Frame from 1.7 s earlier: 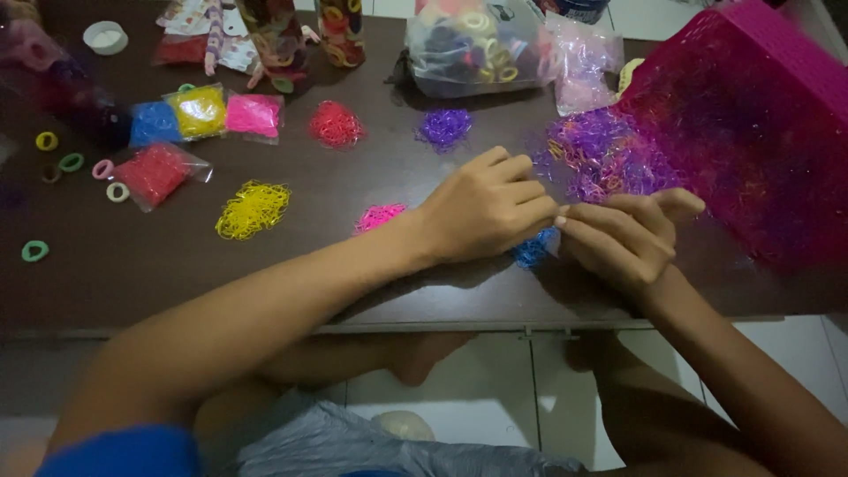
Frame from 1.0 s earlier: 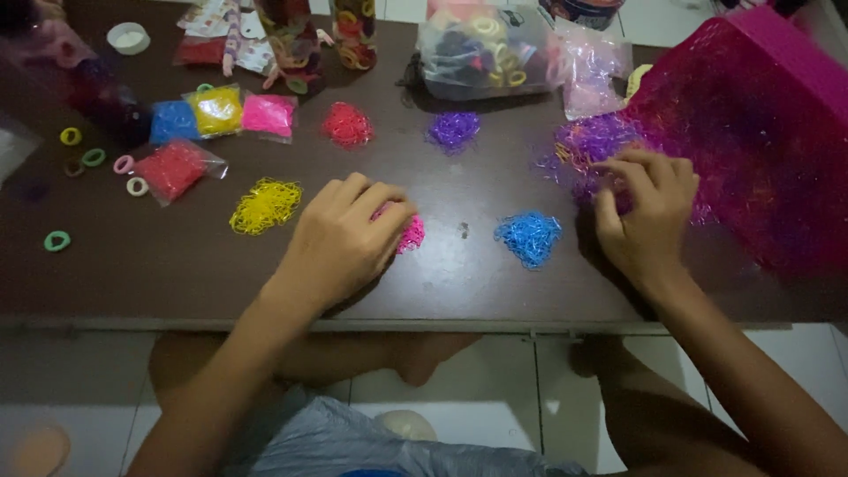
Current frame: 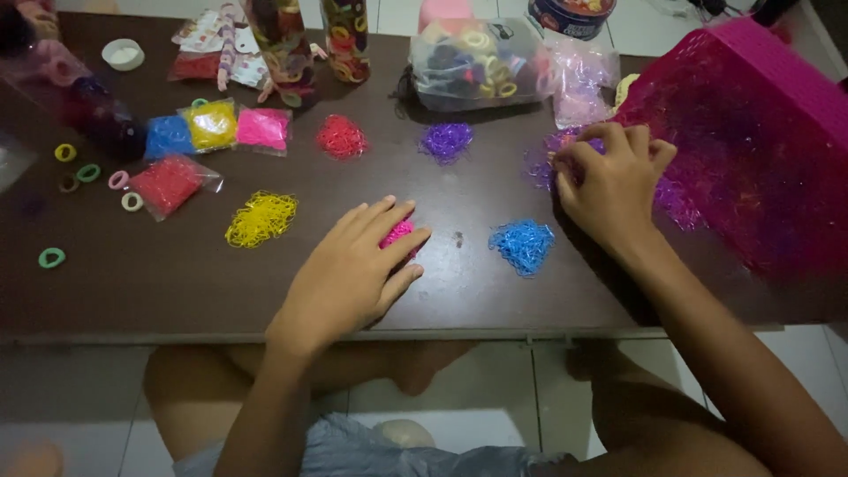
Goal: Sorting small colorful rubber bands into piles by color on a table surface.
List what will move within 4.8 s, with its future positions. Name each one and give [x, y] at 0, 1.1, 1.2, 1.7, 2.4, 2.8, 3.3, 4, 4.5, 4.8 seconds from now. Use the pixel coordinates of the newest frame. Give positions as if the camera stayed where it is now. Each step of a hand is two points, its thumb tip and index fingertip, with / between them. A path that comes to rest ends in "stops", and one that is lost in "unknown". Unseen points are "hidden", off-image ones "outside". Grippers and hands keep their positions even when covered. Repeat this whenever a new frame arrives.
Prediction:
small yellow rubber band: hidden [553, 163] [551, 168] [537, 186] [258, 203] hidden hidden hidden hidden hidden
left hand: [420, 271]/[424, 228] [417, 272]/[423, 216] [420, 264]/[421, 200] [532, 186]/[523, 175] [245, 207]/[245, 197] [255, 216]/[240, 179] [287, 238]/[284, 187] [462, 163]/[461, 176] [459, 169]/[463, 182] [460, 172]/[464, 185]
right hand: [562, 164]/[565, 151] [569, 157]/[573, 160] [562, 165]/[566, 161] [543, 187]/[544, 186] [563, 199]/[564, 193] [561, 206]/[563, 202] [577, 202]/[573, 189] [598, 204]/[589, 192] [586, 203]/[580, 186] [582, 191]/[582, 183]

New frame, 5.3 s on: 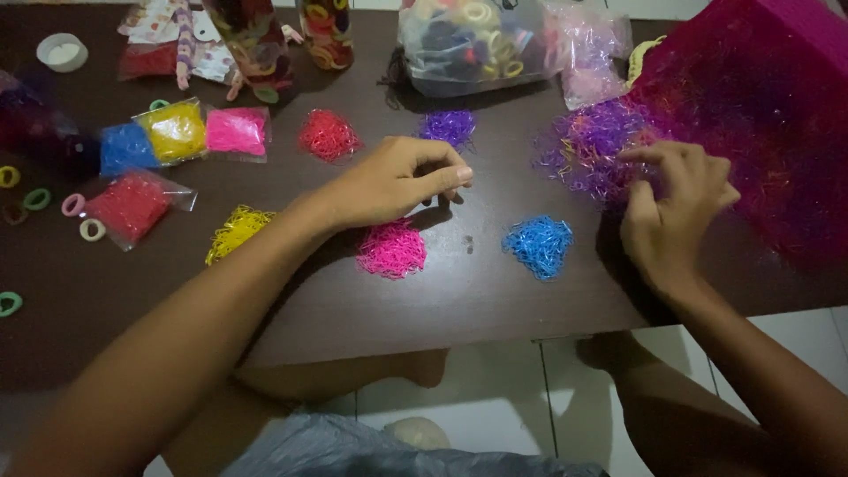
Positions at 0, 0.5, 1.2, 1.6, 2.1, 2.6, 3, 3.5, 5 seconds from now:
left hand: [464, 175]/[466, 184] [463, 173]/[465, 183] [463, 177]/[466, 184] [463, 179]/[463, 188] [462, 184]/[463, 187] [465, 188]/[464, 190] [466, 195]/[467, 190] [465, 196]/[464, 191] [482, 167]/[470, 180]
right hand: [636, 191]/[623, 158] [607, 184]/[610, 165] [601, 174]/[599, 161] [600, 178]/[599, 162] [596, 177]/[605, 169] [597, 179]/[606, 169] [612, 176]/[614, 165] [593, 181]/[593, 172] [534, 224]/[546, 237]

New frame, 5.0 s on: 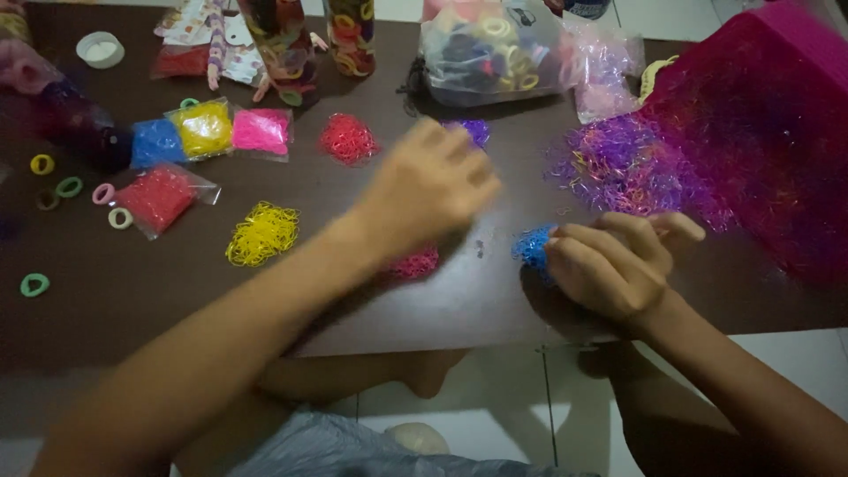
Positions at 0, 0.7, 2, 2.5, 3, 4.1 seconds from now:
left hand: [493, 171]/[481, 184] [358, 106]/[345, 94] [441, 162]/[443, 134] [442, 166]/[439, 138] [448, 171]/[445, 144] [500, 199]/[492, 190]
right hand: [542, 228]/[553, 240] [551, 225]/[552, 235] [554, 189]/[570, 176] [559, 185]/[573, 178] [553, 178]/[578, 173] [518, 192]/[524, 192]

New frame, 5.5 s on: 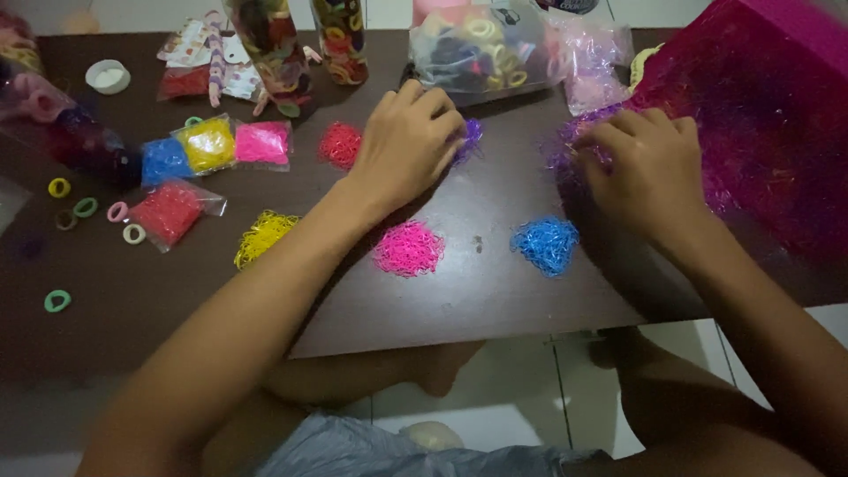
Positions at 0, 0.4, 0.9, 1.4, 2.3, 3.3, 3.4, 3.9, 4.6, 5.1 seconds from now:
small purple rubber band: hidden hidden hidden hidden hidden [548, 151] [543, 150] [508, 174] hidden hidden
left hand: [459, 134]/[455, 127] [467, 141]/[471, 130] [468, 167]/[461, 162] [468, 172]/[464, 157] [465, 179]/[464, 161] [468, 181]/[464, 163] [469, 183]/[466, 162] [500, 178]/[500, 182] [493, 133]/[488, 109] [435, 96]/[429, 74]
right hand: [588, 151]/[587, 137] [599, 179]/[593, 167] [621, 163]/[617, 150] [595, 138]/[601, 121] [567, 155]/[568, 150] [557, 156]/[561, 152] [551, 155]/[553, 153] [515, 171]/[515, 172] [588, 143]/[597, 138] [578, 142]/[588, 128]

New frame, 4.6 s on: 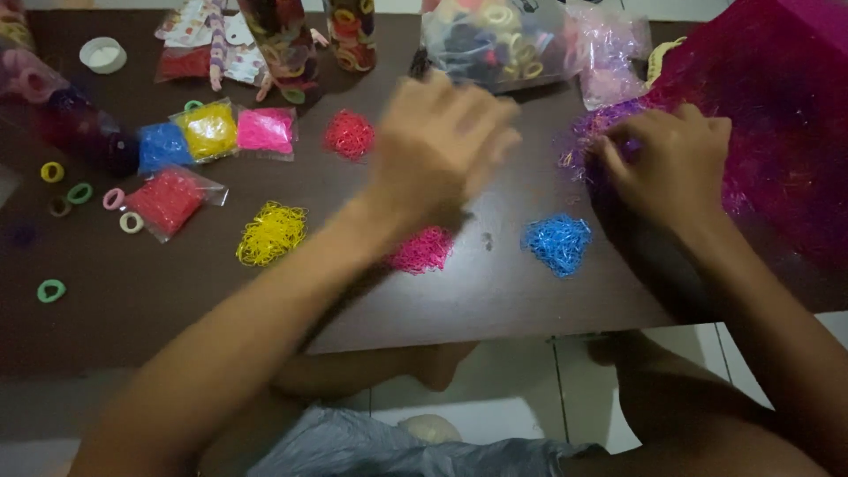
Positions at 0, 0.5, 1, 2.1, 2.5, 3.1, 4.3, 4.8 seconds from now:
small pink rubber band: hidden hidden hidden hidden hidden [527, 191] [458, 219] hidden
left hand: [512, 128]/[508, 102] [452, 86]/[446, 62] [455, 94]/[450, 68] [457, 105]/[452, 74] [462, 125]/[461, 96] [524, 188]/[511, 181] [455, 211]/[444, 210] [416, 218]/[416, 221]
right hand: [604, 140]/[614, 135] [595, 139]/[606, 125] [573, 163]/[576, 153] [592, 161]/[589, 150] [589, 159]/[584, 149] [536, 191]/[538, 191] [576, 182]/[580, 178] [614, 175]/[610, 160]

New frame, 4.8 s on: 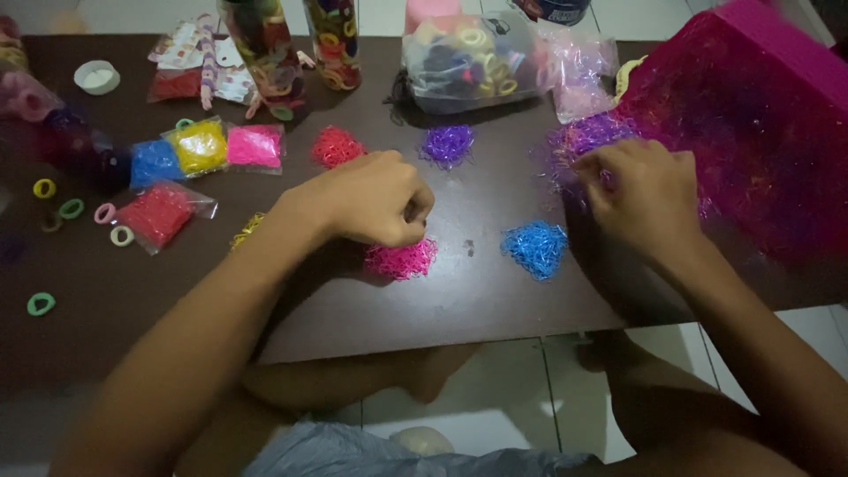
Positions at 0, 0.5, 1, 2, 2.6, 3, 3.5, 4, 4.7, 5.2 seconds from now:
small yellow rubber band: hidden hidden hidden [509, 198] [494, 198] [299, 203] [253, 246] hidden hidden hidden
left hand: [404, 227]/[404, 231] [428, 225]/[416, 222] [429, 227]/[419, 225] [497, 202]/[496, 189] [493, 190]/[478, 199] [285, 198]/[283, 210] [241, 249]/[241, 242] [427, 192]/[439, 166] [482, 192]/[484, 201] [479, 194]/[480, 198]
right hand: [590, 184]/[585, 170] [556, 179]/[558, 170] [559, 177]/[564, 165] [517, 199]/[511, 199] [516, 200]/[516, 184] [576, 165]/[576, 154] [583, 167]/[584, 158] [576, 200]/[564, 188] [682, 214]/[664, 197] [660, 252]/[634, 242]

